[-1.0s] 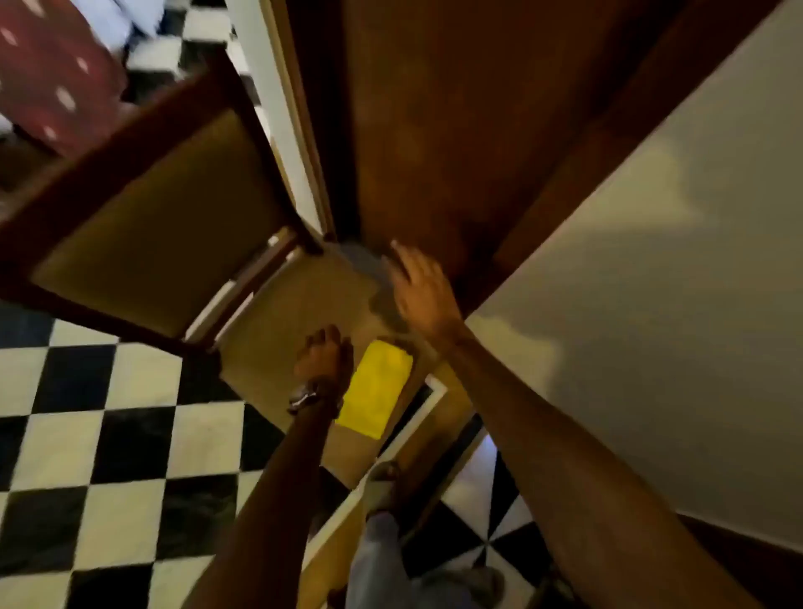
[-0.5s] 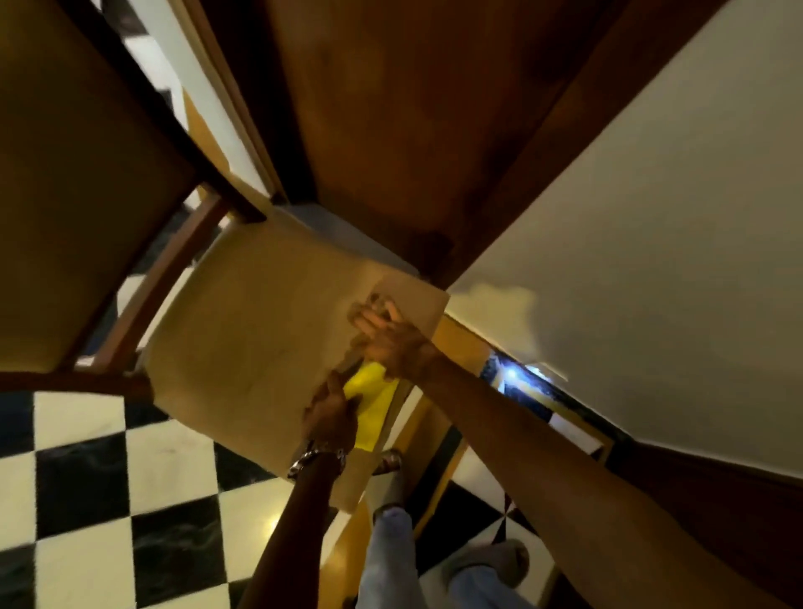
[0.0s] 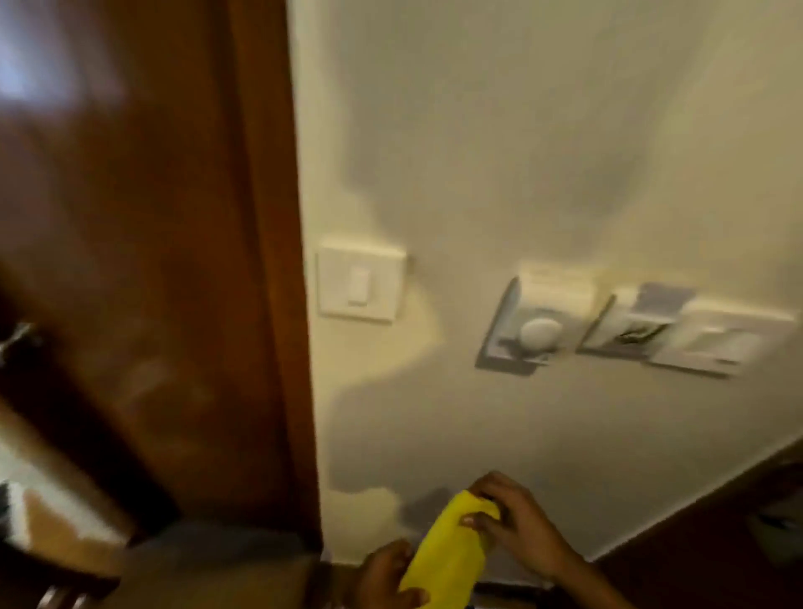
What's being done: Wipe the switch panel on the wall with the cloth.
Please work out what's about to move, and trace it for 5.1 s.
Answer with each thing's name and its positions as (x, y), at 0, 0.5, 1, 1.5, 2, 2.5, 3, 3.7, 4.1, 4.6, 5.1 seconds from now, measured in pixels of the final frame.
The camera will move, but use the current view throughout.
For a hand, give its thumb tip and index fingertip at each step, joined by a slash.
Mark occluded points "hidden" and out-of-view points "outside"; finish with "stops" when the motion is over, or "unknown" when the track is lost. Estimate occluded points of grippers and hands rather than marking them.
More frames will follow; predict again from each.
yellow cloth: (449, 552) (676, 380) (663, 364) (654, 358) (667, 368) (658, 356) (646, 368) (654, 349) (652, 353) (666, 355) (683, 344)
left hand: (440, 567)/(423, 541) (638, 369)/(603, 369) outside outside outside outside outside outside outside outside (796, 17)/outside
right hand: (461, 515)/(471, 502) (663, 334)/(671, 347) (599, 357)/(627, 336) (589, 349)/(634, 324) (620, 374)/(643, 340) (594, 351)/(639, 327) (578, 363)/(625, 340) (584, 339)/(623, 314) (584, 345)/(621, 320) (595, 351)/(623, 321) (617, 338)/(642, 310)

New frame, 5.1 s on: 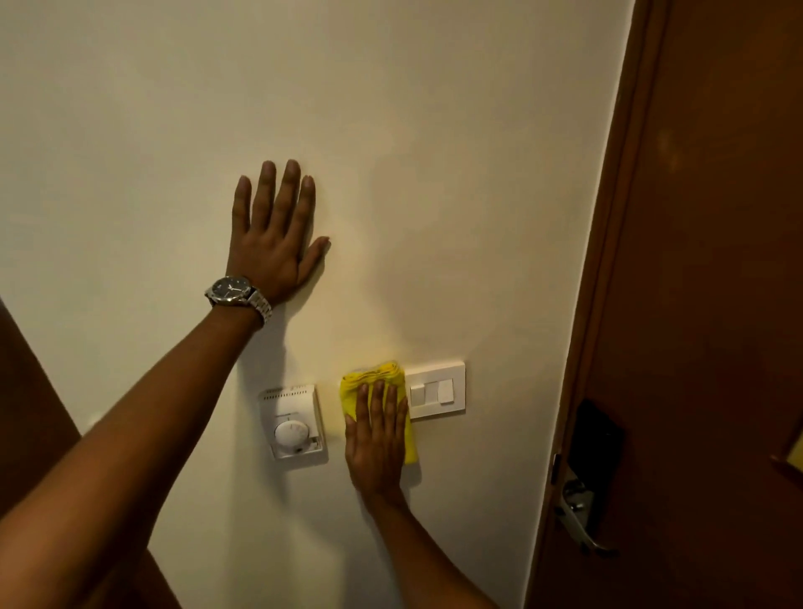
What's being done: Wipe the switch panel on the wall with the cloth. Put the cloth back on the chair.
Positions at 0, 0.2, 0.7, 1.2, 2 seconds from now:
yellow cloth: (378, 411) (379, 421) (377, 429) (308, 530) outside
left hand: (320, 231)/(299, 174) (320, 232)/(300, 175) (319, 234)/(301, 177) (260, 493)/(267, 479) outside
right hand: (354, 416)/(371, 388) (365, 422)/(383, 392) (364, 445)/(378, 408) (336, 503)/(317, 487) outside

